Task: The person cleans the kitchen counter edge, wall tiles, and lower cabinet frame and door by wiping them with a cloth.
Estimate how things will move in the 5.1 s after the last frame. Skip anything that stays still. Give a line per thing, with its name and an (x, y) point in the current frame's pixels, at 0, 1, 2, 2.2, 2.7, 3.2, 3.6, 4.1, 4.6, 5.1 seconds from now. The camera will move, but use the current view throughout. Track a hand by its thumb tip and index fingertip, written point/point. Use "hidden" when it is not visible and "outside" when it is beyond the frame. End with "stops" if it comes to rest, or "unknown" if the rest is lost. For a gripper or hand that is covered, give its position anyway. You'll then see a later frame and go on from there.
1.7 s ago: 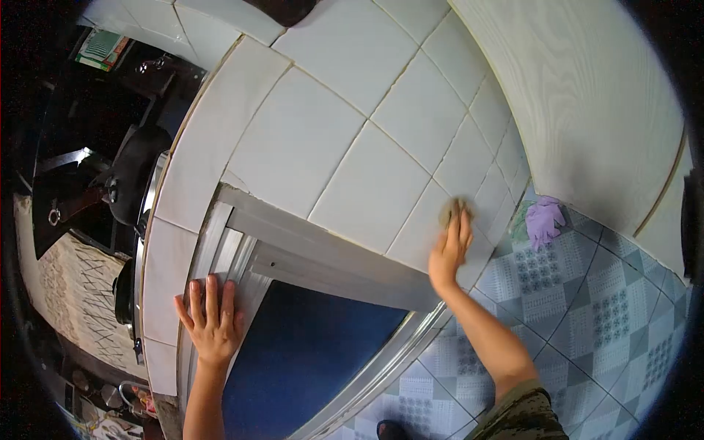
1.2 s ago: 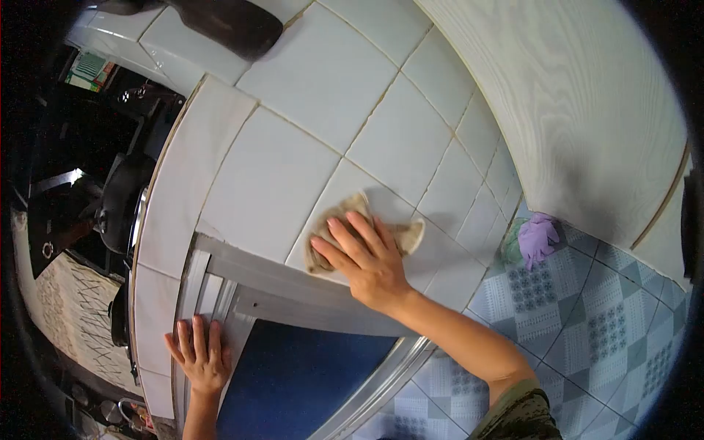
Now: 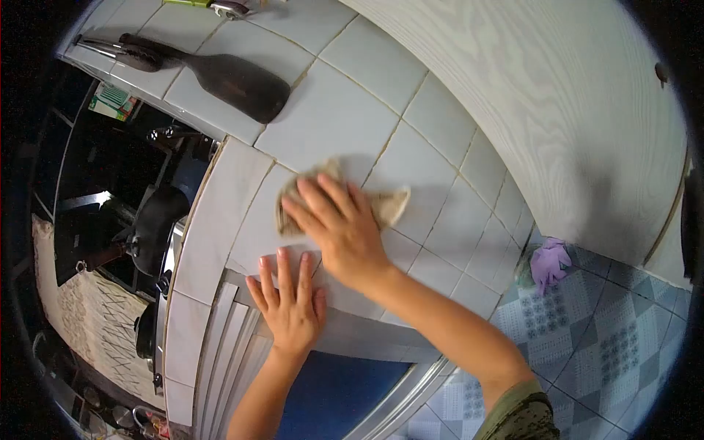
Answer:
beige cleaning cloth: (330, 200) (357, 110) (441, 314) (451, 277) (501, 215) (453, 326) (486, 231) (447, 298) (478, 226) (482, 224)
left hand: (319, 291)/(305, 258) (331, 287)/(306, 254) stops
right hand: (319, 225)/(292, 200) (362, 127)/(337, 97) (429, 327)/(428, 307) (441, 288)/(435, 269) (498, 225)/(503, 206) (450, 326)/(462, 309) (480, 239)/(490, 218) (435, 313)/(440, 285) (474, 242)/(479, 216) (478, 248)/(480, 218)

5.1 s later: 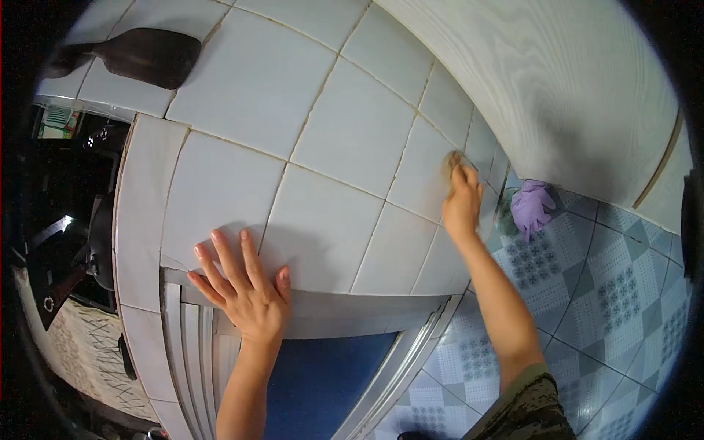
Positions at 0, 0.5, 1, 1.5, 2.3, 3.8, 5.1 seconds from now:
beige cleaning cloth: (453, 169) (419, 263) (469, 160) (435, 282) (492, 209) (493, 220) (453, 285)
right hand: (452, 196)/(450, 163) (406, 283)/(390, 261) (467, 180)/(468, 150) (431, 296)/(438, 270) (491, 207)/(496, 191) (492, 208)/(496, 193) (445, 301)/(458, 275)

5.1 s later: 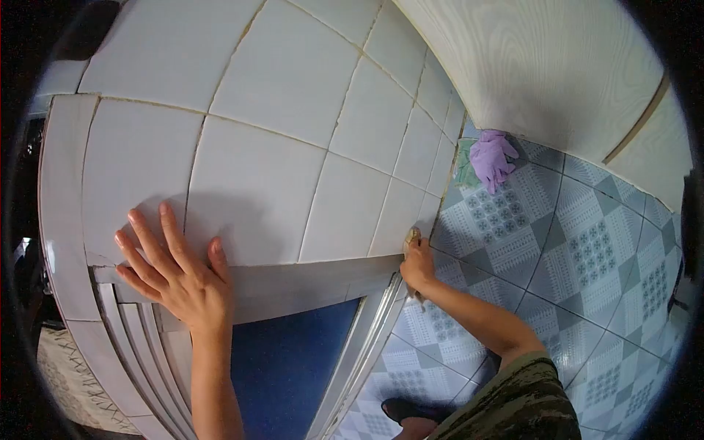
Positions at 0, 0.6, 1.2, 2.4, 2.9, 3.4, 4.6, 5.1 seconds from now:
beige cleaning cloth: (414, 242) (365, 257) (397, 234) (423, 227) (436, 211) (363, 252) (229, 142) (137, 405)
right hand: (406, 260)/(418, 231) (371, 286)/(377, 240) (394, 252)/(403, 223) (416, 245)/(426, 218) (429, 226)/(437, 204) (372, 273)/(375, 234) (242, 163)/(215, 99) (160, 409)/(122, 404)

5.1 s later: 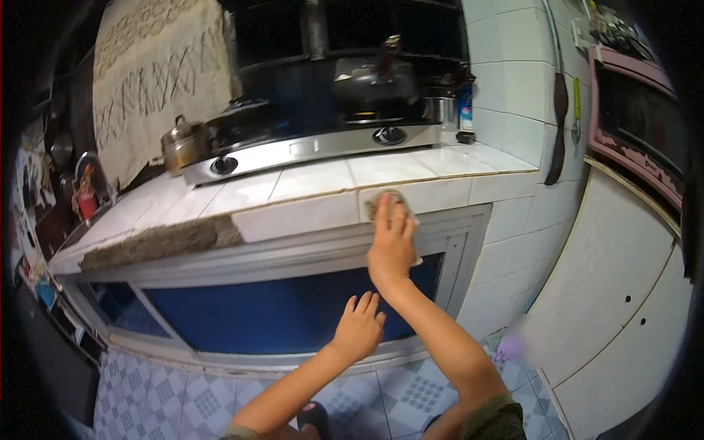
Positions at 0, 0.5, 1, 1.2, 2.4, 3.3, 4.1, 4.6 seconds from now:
beige cleaning cloth: (392, 213) (362, 239) (236, 257) (261, 255) (247, 266) (269, 277) (146, 290) (189, 298)
left hand: (379, 330)/(381, 313) (327, 349)/(320, 338) (272, 328)/(266, 319) (256, 325)/(252, 316) (158, 295)/(163, 294) (134, 300)/(135, 301) (107, 302)/(109, 303) (111, 297)/(114, 297)
right hand: (385, 235)/(387, 196) (358, 257)/(334, 248) (232, 275)/(214, 266) (261, 276)/(237, 268) (248, 280)/(220, 278) (261, 294)/(275, 271) (145, 299)/(137, 282) (194, 307)/(179, 293)

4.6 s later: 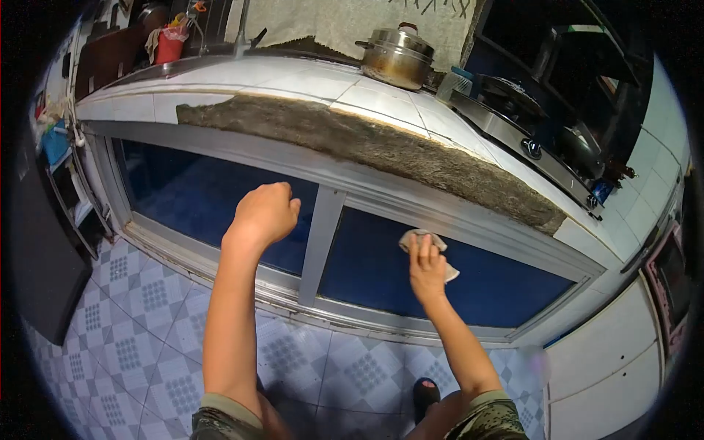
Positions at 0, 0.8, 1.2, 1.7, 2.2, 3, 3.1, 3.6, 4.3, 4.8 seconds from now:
beige cleaning cloth: (426, 247) (365, 236) (366, 297) (371, 238) (363, 266) (391, 240) (388, 235) (264, 210) (316, 217) (315, 214)
left hand: (294, 204)/(285, 203) (334, 231)/(307, 196) (330, 237)/(307, 196) (335, 238)/(307, 196) (307, 238)/(306, 200) (388, 256)/(394, 241) (389, 254)/(396, 240) (262, 198)/(256, 198) (324, 207)/(310, 197) (335, 196)/(313, 185)
right hand: (419, 258)/(414, 236) (349, 252)/(354, 226) (362, 310)/(352, 296) (366, 255)/(350, 235) (363, 282)/(345, 266) (399, 241)/(396, 219) (397, 239)/(395, 219) (395, 128)/(403, 119) (395, 122)/(403, 128) (396, 123)/(403, 128)

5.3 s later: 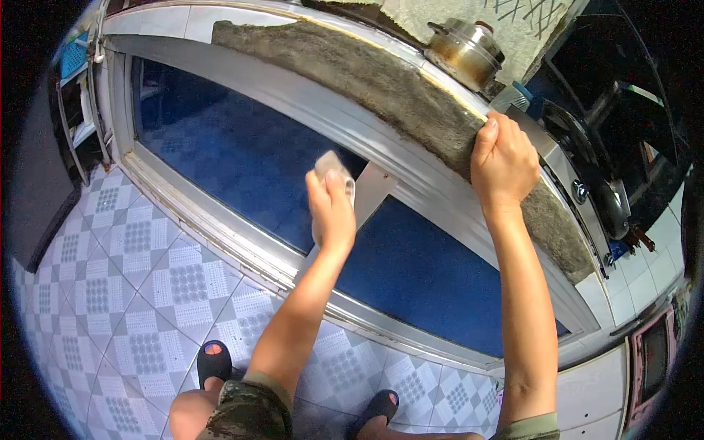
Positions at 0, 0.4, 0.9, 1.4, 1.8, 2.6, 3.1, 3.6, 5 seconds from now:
beige cleaning cloth: (334, 185) (357, 194) (358, 192) (358, 194) (315, 255) (298, 277) (325, 237) (347, 206) (364, 194)
left hand: (336, 172)/(335, 174) (396, 208)/(390, 185) (357, 174)/(355, 180) (373, 182)/(351, 170) (320, 250)/(306, 240) (305, 277)/(296, 268) (330, 237)/(320, 221) (358, 204)/(342, 185) (385, 194)/(367, 166)

